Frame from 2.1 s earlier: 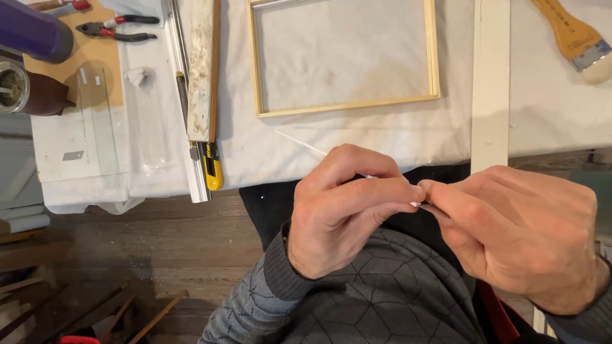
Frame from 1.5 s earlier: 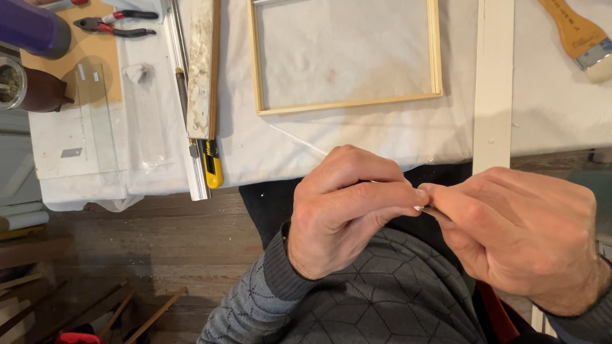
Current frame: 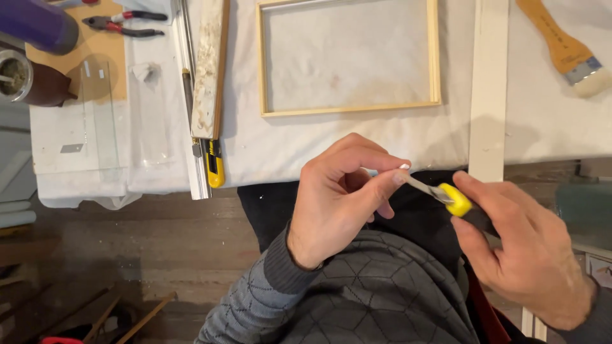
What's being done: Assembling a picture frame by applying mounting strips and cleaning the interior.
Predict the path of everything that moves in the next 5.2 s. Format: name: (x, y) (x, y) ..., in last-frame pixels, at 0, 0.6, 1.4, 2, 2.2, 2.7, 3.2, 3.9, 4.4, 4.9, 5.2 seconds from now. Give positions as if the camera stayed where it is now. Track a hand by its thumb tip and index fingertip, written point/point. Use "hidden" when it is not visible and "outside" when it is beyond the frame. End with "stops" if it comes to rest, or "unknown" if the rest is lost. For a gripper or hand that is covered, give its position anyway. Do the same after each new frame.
black and yellow utility knife: (461, 204) (457, 195) (454, 193) (450, 195) (450, 195) (450, 196) (528, 168) (563, 124) stops
long white mounting strip: (373, 174) (378, 174) (377, 173) (408, 168) (408, 168) (361, 191) (369, 185) (333, 169) (319, 151) (319, 127) (325, 112)
left hand: (398, 175)/(402, 167) (402, 176)/(408, 173) (401, 175)/(405, 174) (399, 180)/(407, 176) (395, 179)/(403, 174) (395, 185)/(409, 171) (410, 190)/(414, 178) (240, 116)/(243, 110) (242, 130)/(246, 127) (247, 127)/(244, 123) (265, 131)/(254, 125)
right hand: (457, 218)/(468, 174) (465, 211)/(464, 164) (464, 213)/(457, 164) (460, 216)/(455, 167) (461, 215)/(455, 167) (462, 214)/(459, 166) (530, 170)/(536, 147) (485, 174)/(486, 148) (402, 186)/(404, 167) (409, 133)/(405, 124) (425, 106)/(420, 99)

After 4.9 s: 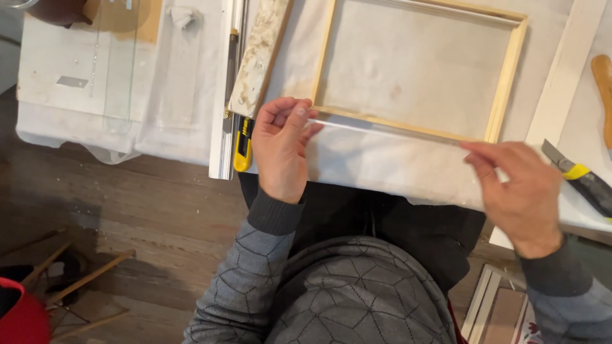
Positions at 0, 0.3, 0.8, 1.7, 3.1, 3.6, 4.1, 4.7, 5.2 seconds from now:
wooden picture frame: (416, 65) (416, 65) (416, 65) (427, 64) (424, 76) (418, 84) stops
long white mounting strip: (387, 134) (398, 120) (396, 122) (408, 123) (363, 66) (358, 71) stops
left hand: (299, 109)/(295, 103) (314, 118)/(307, 109) (333, 117)/(330, 106) (336, 112)/(327, 103) unknown
right hand: (468, 161)/(465, 151) (488, 137)/(485, 128) (471, 134)/(468, 131) (487, 150)/(500, 146) (342, 168)/(351, 147) unknown

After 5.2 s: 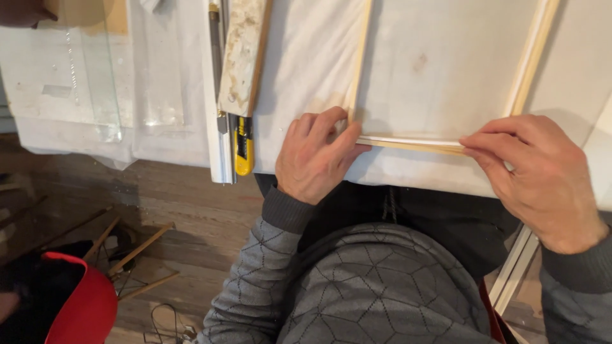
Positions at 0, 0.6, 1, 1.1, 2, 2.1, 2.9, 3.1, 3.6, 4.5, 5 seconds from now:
black and yellow utility knife: hidden outside outside outside (527, 212) (525, 207) (484, 200) (482, 201) (485, 203) (487, 209) outside
shorter white mounting strip: (435, 143) (451, 141) (499, 147) (462, 142) (457, 133) (454, 131) (458, 126) (458, 126) (453, 130) (448, 136) (451, 140)
left hand: (367, 152)/(358, 125) (373, 149)/(362, 125) (473, 158)/(492, 138) (497, 160)/(519, 141) (487, 147)/(520, 118) (483, 147)/(518, 119) (497, 145)/(520, 106) (496, 144)/(519, 106) (491, 149)/(503, 126) (492, 153)/(499, 134) (497, 157)/(503, 140)
right hand: (470, 151)/(471, 141) outside outside outside (517, 213)/(529, 197) (507, 207)/(529, 192) (462, 206)/(488, 194) (461, 207)/(486, 195) (465, 209)/(489, 198) (466, 211)/(493, 206) outside

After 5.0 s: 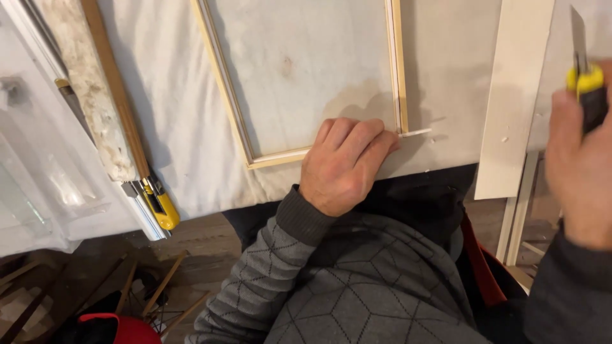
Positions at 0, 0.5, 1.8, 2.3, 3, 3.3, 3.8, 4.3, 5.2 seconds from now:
black and yellow utility knife: (588, 94) (586, 87) (586, 87) (586, 87) (590, 62) (599, 89) (405, 202) (392, 208) (394, 214)
shorter white mounting strip: (342, 146) (329, 153) (333, 207) (372, 224) (364, 220) (358, 215) (356, 217) (360, 219) (363, 224)
small white strip offcut: hidden (415, 138) (446, 163) (454, 167) stops
left hand: (394, 150)/(391, 133) (392, 155)/(391, 141) (410, 205)/(409, 195) (419, 231)/(413, 203) (374, 226)/(373, 214) (372, 221)/(372, 206) (369, 222)/(373, 206) (373, 225)/(374, 212) (373, 229)/(374, 221)
right hand: (558, 117)/(579, 100) (422, 144)/(424, 133) (461, 164)/(458, 151) (443, 218)/(448, 201) (584, 87)/outside (586, 104)/outside (415, 239)/(415, 218) (400, 239)/(423, 238) (395, 247)/(425, 251)

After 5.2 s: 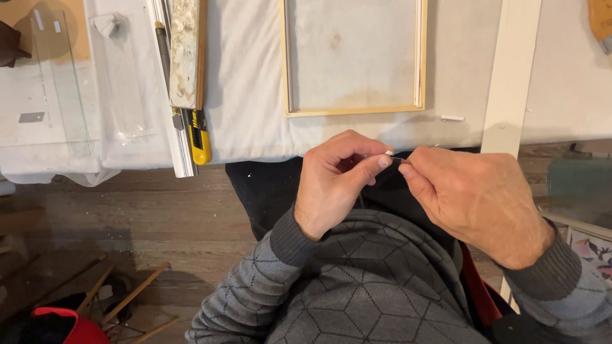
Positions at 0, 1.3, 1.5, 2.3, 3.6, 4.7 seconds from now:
black and yellow utility knife: (403, 160) (610, 202) outside (582, 102) hidden (546, 93)
shorter white mounting strip: (378, 156) (149, 161) (121, 187) (320, 164) (341, 111) (346, 115)
clear adhesive backing film: hidden (460, 186) (552, 192) hidden hidden hidden
left hand: (386, 160)/(387, 153) (63, 144)/(71, 138) (43, 172)/(51, 165) (243, 125)/(247, 125) (299, 135)/(288, 112) (388, 129)/(399, 111)
right hand: (403, 170)/(428, 177) (548, 187)/(552, 184) (603, 191)/(605, 184) (551, 106)/(588, 72) (395, 108)/(394, 100) (413, 132)/(407, 111)

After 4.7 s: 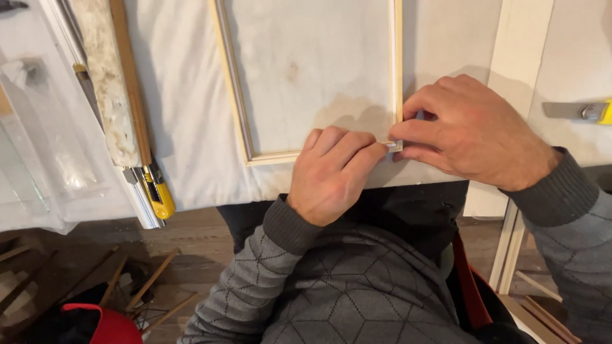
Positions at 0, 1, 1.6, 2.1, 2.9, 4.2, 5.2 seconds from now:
left hand: (372, 164)/(384, 146) (375, 159)/(385, 138) (358, 162)/(352, 148) (336, 162)/(325, 149) (337, 158)/(325, 148) (336, 166)/(334, 147) (333, 161)/(334, 145)
right hand: (404, 158)/(396, 136) (402, 153)/(393, 135) (397, 161)/(394, 138) (395, 162)/(391, 145) (396, 164)/(392, 145) (394, 172)/(392, 138) (383, 167)/(398, 148)

